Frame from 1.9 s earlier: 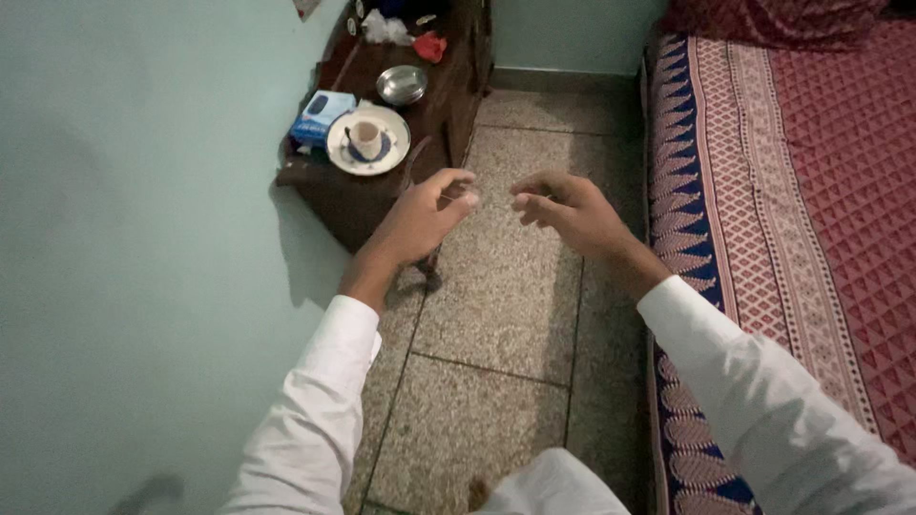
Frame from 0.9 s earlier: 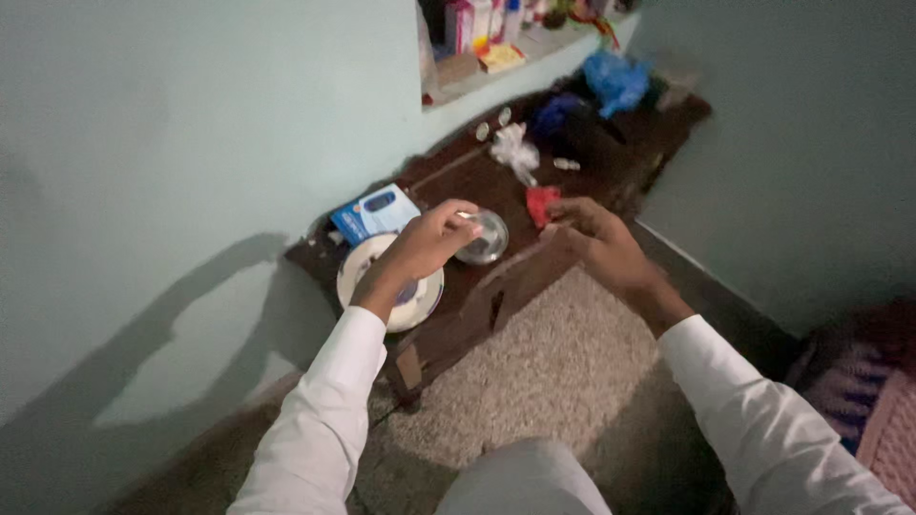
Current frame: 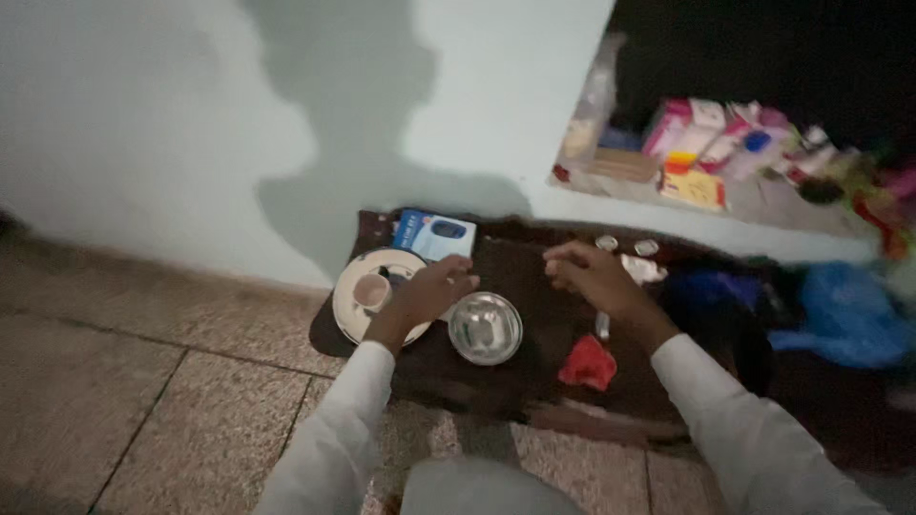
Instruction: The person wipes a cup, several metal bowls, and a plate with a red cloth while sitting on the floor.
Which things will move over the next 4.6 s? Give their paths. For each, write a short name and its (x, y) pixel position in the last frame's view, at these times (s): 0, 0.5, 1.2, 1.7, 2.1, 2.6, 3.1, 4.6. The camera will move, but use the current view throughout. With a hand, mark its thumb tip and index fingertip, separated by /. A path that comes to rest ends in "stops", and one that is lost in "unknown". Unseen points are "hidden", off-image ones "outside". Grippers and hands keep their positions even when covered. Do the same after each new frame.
red cloth: (587, 363) (587, 363) (574, 346) (567, 337) (507, 437) outside outside outside
small shiny steel bowl: (485, 328) (485, 328) (478, 306) (475, 322) (418, 371) outside outside outside
wider steel bowl: hidden hidden (476, 309) (477, 320) (420, 360) outside outside hidden
left hand: (476, 279)/(469, 264) (474, 313)/(464, 299) (456, 320)/(420, 312) (462, 329)/(443, 326) (401, 381)/(384, 378) outside outside outside
right hand: (554, 265)/(547, 259) (544, 307)/(545, 298) (568, 346)/(581, 303) (549, 313)/(551, 306) (484, 337)/(485, 326) outside outside outside

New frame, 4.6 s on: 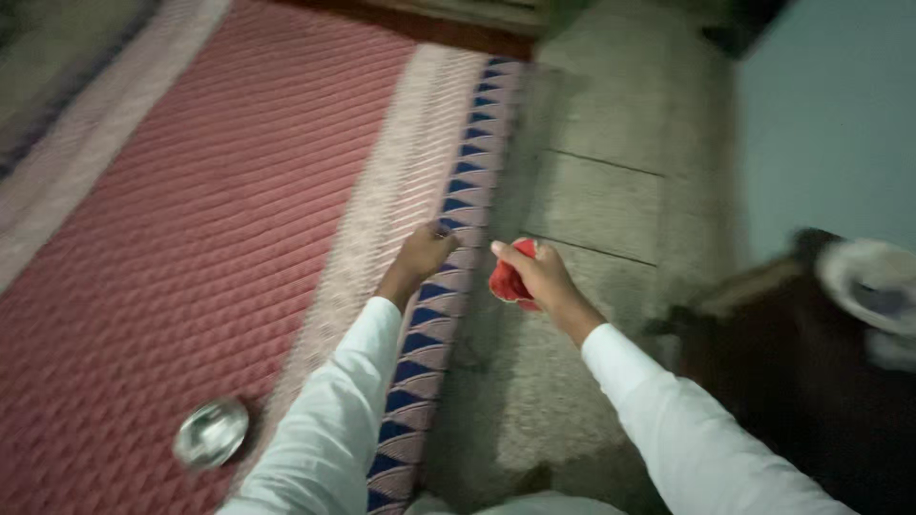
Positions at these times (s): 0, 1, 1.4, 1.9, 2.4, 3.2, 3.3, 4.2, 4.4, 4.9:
red cloth: (512, 276) (821, 421) (794, 416) (773, 419) (809, 384) (558, 297) (505, 301) (296, 303) (285, 311) (249, 325)
small white patterned cup: outside outside (798, 341) (807, 327) (793, 306) (508, 256) (441, 273) (171, 318) (161, 317) (130, 322)
white plate with blue pattern: (873, 283) (902, 333) (841, 337) (805, 338) (838, 302) (530, 268) (457, 286) (175, 313) (164, 314) (116, 326)
left hand: (458, 239)/(450, 238) (811, 336)/(831, 295) (779, 367)/(817, 346) (794, 346)/(833, 310) (787, 318)/(800, 290) (501, 279)/(490, 229) (439, 299)/(423, 244) (208, 342)/(157, 313) (196, 341)/(149, 309) (162, 339)/(134, 310)
right hand: (497, 243)/(506, 271) (863, 389)/(857, 410) (816, 390)/(815, 407) (795, 392)/(790, 407) (821, 353)/(813, 362) (545, 272)/(542, 272) (484, 277)/(483, 279) (267, 291)/(275, 292) (257, 296)/(267, 297) (225, 308)/(232, 310)

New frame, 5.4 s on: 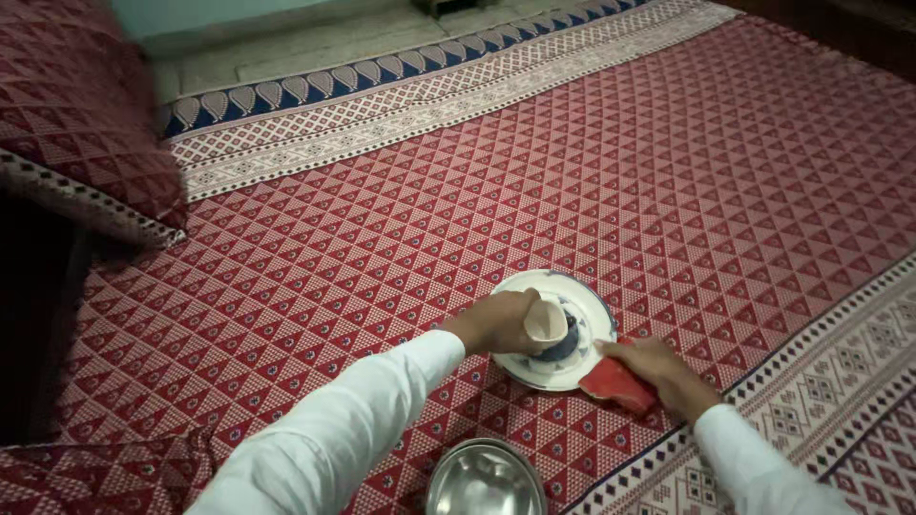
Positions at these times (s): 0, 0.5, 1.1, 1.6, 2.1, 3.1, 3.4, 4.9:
red cloth: (617, 383) (624, 364) (520, 316) (463, 331) (477, 342) (509, 338) (534, 305) (464, 381)
small white patterned cup: (544, 323) (531, 313) (491, 322) (457, 340) (457, 341) (476, 351) (481, 347) (466, 366)
white plate with blue pattern: (554, 332) (532, 434) stops
left hand: (548, 352)/(535, 308) (542, 341)/(514, 294) (507, 315)/(480, 292) (424, 299)/(473, 301) (420, 309)/(470, 313) (471, 335)/(477, 329) (470, 335)/(462, 324) (442, 344)/(476, 346)
right hand: (605, 346)/(608, 367) (622, 345)/(620, 338) (515, 293)/(501, 294) (470, 345)/(455, 312) (482, 353)/(473, 337) (514, 338)/(504, 308) (540, 297)/(533, 288) (504, 410)/(467, 377)

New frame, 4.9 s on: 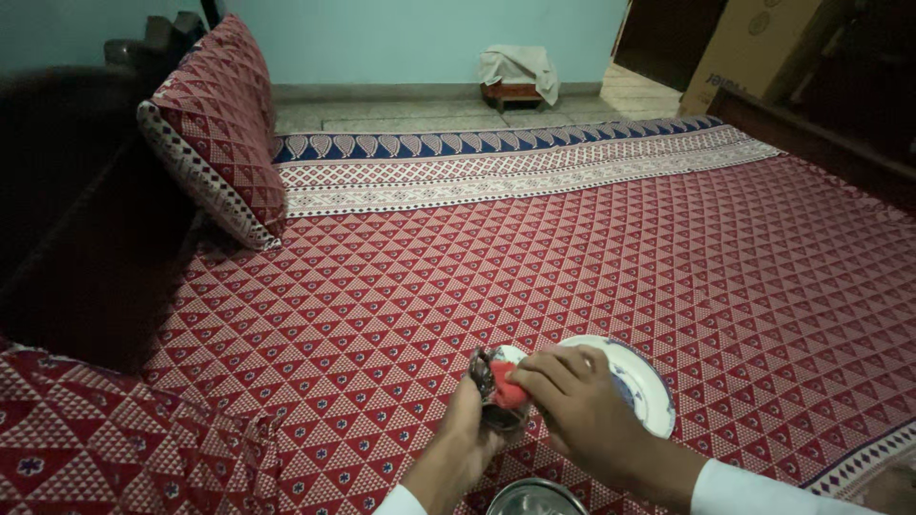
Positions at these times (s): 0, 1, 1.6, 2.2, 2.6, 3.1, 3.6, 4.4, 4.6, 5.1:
red cloth: (508, 383) (489, 399) (493, 411) (516, 378) (522, 370) (519, 360) (522, 364) (525, 374) stops
small white patterned cup: (501, 386) (487, 373) (475, 379) (490, 376) (493, 380) (497, 355) (497, 360) (440, 363) stops
small shiny steel bowl: (535, 502) (535, 502) (535, 502) (535, 502) (535, 502) (535, 502) (535, 502) (535, 502) (535, 502) (506, 502)
left hand: (480, 362)/(512, 368) (416, 360)/(499, 372) (436, 351)/(477, 359) (469, 337)/(515, 354) (462, 336)/(508, 361) (497, 351)/(511, 358) (511, 355)/(513, 360) (507, 384)/(495, 352) (531, 449)/(516, 428) (519, 457)/(532, 433)
right hand: (544, 418)/(513, 377) (506, 436)/(488, 392) (506, 443)/(486, 412) (526, 406)/(517, 370) (532, 394)/(521, 349) (544, 403)/(518, 367) (538, 394)/(523, 356) (534, 386)/(529, 359) (542, 381)/(538, 359) (541, 386)/(536, 361)

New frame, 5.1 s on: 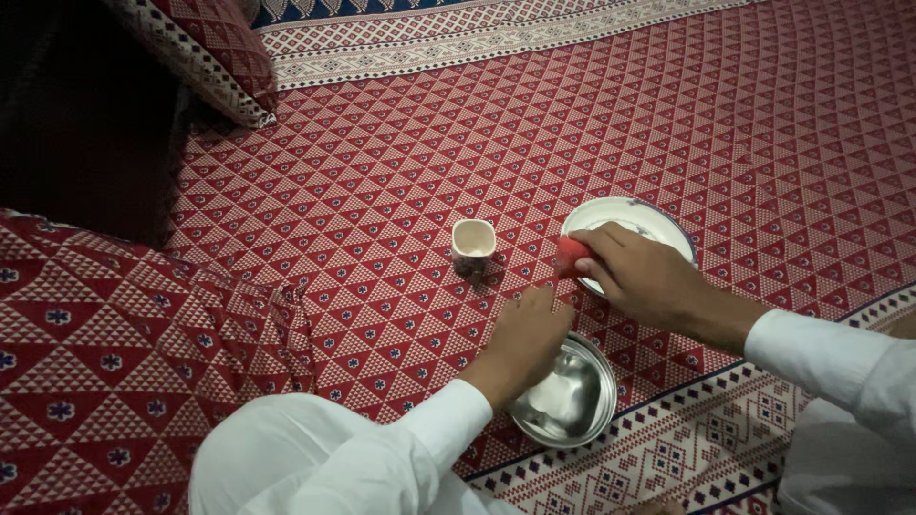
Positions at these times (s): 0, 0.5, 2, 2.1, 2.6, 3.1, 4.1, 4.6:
red cloth: (572, 256) (570, 240) (569, 280) (551, 272) (565, 239) (577, 255) (557, 274) (557, 289)
small shiny steel bowl: (563, 389) (569, 358) (562, 264) (550, 249) (582, 282) (579, 268) (577, 274) (579, 279)
left hand: (552, 335)/(567, 313) (564, 318)/(550, 301) (546, 263)/(546, 238) (528, 247)/(534, 234) (534, 226)/(563, 229) (529, 231)/(551, 231) (533, 227)/(558, 236) (538, 226)/(565, 236)
right hand: (583, 266)/(578, 240) (578, 250)/(569, 226) (578, 281)/(563, 271) (579, 282)/(553, 263) (579, 281)/(569, 256) (598, 285)/(571, 239) (567, 299)/(548, 285) (576, 316)/(556, 308)

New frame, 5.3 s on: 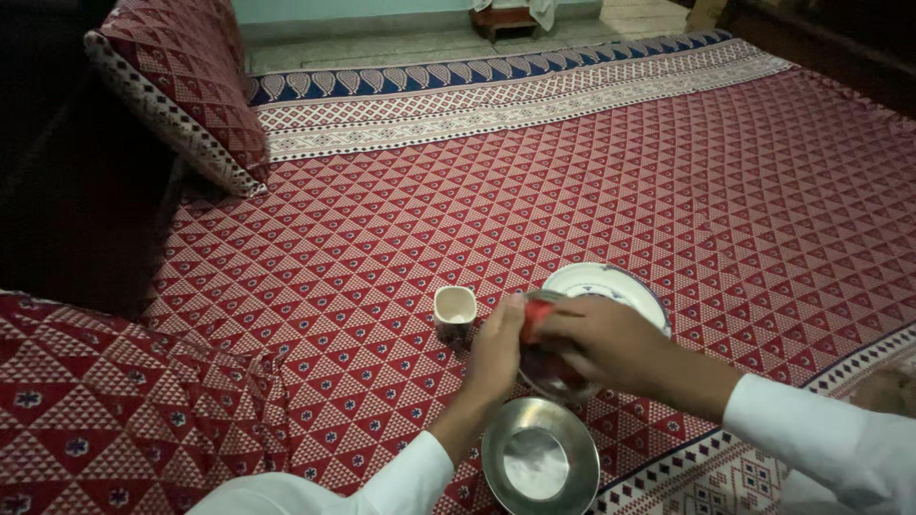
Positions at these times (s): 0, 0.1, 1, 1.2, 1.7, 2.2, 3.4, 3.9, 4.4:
red cloth: (538, 320) (538, 353) (535, 311) (533, 311) (572, 270) (580, 275) (553, 307) (558, 330) (537, 341)
small shiny steel bowl: (558, 351) (555, 341) (520, 308) (538, 323) (552, 305) (544, 296) (551, 310) (538, 317) (539, 310)
left hand: (515, 297)/(543, 301) (518, 296)/(541, 301) (501, 293)/(501, 290) (499, 289)/(528, 303) (530, 305)/(550, 335) (517, 302)/(540, 339) (516, 287)/(559, 300) (494, 291)/(542, 290) (493, 287)/(551, 293)
right hand: (556, 353)/(541, 338) (560, 372)/(543, 363) (559, 352)/(557, 329) (568, 333)/(550, 306) (599, 312)/(590, 289) (568, 311)/(587, 248) (567, 342)/(564, 272) (554, 392)/(538, 305) (550, 413)/(530, 323)

